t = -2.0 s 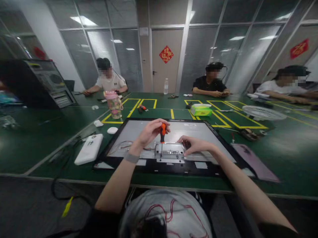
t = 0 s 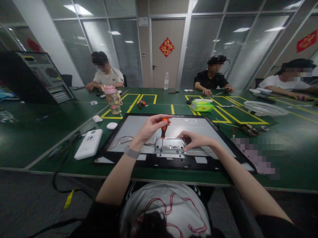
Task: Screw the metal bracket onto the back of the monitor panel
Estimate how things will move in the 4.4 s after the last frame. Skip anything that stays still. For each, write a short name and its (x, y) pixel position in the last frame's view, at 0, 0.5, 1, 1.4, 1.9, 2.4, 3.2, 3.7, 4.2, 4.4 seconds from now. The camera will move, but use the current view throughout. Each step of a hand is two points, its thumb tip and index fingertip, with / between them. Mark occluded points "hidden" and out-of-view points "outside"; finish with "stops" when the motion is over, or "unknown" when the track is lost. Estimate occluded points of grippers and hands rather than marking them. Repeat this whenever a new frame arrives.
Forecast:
left hand: (167, 123)/(171, 118) (168, 123)/(170, 120) (167, 120)/(170, 120) (164, 117)/(169, 119) (166, 119)/(169, 122) (165, 119)/(170, 120) (166, 119)/(170, 121) (166, 120)/(170, 121) (167, 120)/(169, 121) (162, 116)/(173, 120)

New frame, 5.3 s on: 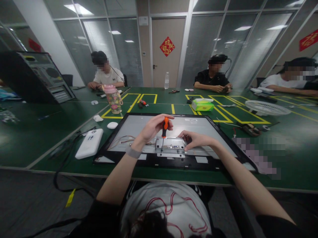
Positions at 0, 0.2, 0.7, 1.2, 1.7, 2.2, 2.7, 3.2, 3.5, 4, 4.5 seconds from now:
left hand: (166, 117)/(173, 120) (170, 122)/(171, 122) (162, 116)/(172, 119) (164, 117)/(171, 120) (164, 118)/(172, 121) (163, 116)/(170, 122) (162, 116)/(170, 121) (162, 115)/(171, 120) (166, 117)/(170, 120) (163, 114)/(170, 118) (161, 113)/(169, 117)

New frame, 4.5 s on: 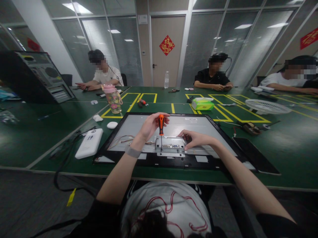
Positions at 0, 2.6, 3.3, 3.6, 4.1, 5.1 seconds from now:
left hand: (161, 112)/(169, 117) (160, 113)/(168, 115) (167, 117)/(169, 117) (163, 115)/(170, 116) (164, 116)/(169, 113) (167, 119)/(168, 117)
right hand: (185, 151)/(179, 139) (206, 202)/(191, 193) (187, 151)/(176, 137) stops

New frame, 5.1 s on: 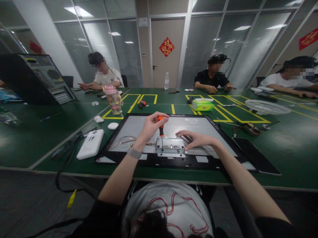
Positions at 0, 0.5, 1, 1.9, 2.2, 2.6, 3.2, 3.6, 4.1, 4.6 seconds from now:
orange and black screwdriver: (161, 130) (163, 131) (169, 130) (177, 132) (182, 134) (182, 133) (179, 130) (178, 130) (177, 128) (178, 125)
left hand: (167, 119)/(169, 117) (170, 121)/(170, 120) (173, 124)/(173, 119) (181, 128)/(182, 121) (186, 132)/(192, 127) (188, 125)/(195, 127) (181, 120)/(188, 121) (180, 121)/(186, 120) (177, 120)/(185, 118) (177, 120)/(186, 117)

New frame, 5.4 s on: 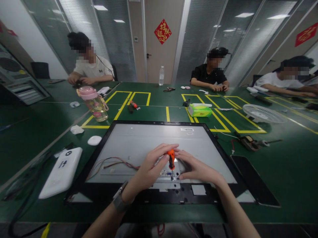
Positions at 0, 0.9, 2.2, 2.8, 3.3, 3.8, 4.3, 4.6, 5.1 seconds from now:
orange and black screwdriver: (171, 162) (174, 170) stops
left hand: (169, 156)/(180, 147) (172, 163)/(184, 154) (172, 166)/(179, 156) (172, 168)/(181, 158) (170, 164)/(180, 156) (172, 165)/(177, 158) (172, 164)/(174, 155) (170, 164)/(177, 158) (174, 167)/(179, 157)
right hand: (179, 181)/(171, 156) (178, 178)/(175, 158) (178, 177)/(175, 161) stops

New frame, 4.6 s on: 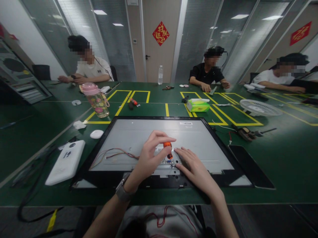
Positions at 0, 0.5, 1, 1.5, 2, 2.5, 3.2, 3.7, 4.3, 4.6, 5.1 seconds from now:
left hand: (168, 146)/(175, 141) (172, 149)/(177, 140) (167, 144)/(176, 137) (170, 145)/(175, 136) (171, 146)/(175, 138) (167, 144)/(176, 138) (171, 147)/(175, 140) (166, 144)/(173, 134) (169, 145)/(175, 137) stops

